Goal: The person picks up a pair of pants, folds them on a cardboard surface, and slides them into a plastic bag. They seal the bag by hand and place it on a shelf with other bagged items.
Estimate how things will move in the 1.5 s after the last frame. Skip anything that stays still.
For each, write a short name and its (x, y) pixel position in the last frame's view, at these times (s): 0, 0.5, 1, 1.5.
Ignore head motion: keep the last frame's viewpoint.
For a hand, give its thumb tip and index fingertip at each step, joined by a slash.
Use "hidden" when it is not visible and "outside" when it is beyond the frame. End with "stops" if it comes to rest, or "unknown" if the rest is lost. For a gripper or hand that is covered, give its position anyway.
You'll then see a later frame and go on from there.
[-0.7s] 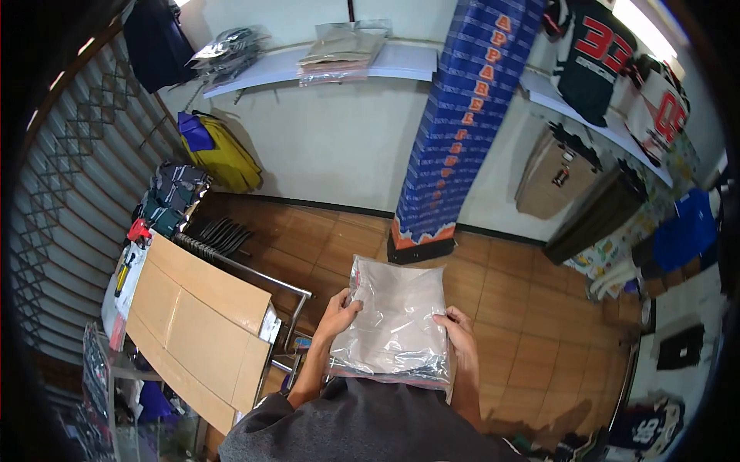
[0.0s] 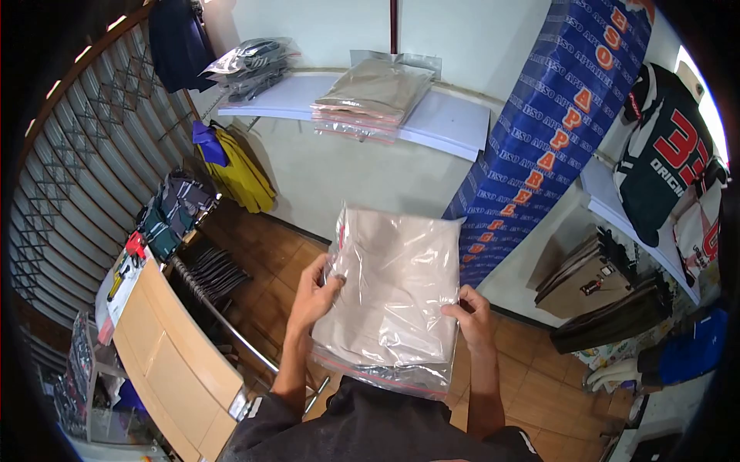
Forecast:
beige pants in clear plastic bag: (391, 296) (378, 109) (378, 82) (381, 89)
left hand: (342, 278)/(344, 265) (343, 93)/(347, 87) (352, 69)/(349, 59) (382, 55)/(385, 48)
right hand: (442, 309)/(452, 306) (420, 117)/(427, 118) (411, 81)/(417, 86) (392, 54)/(406, 54)

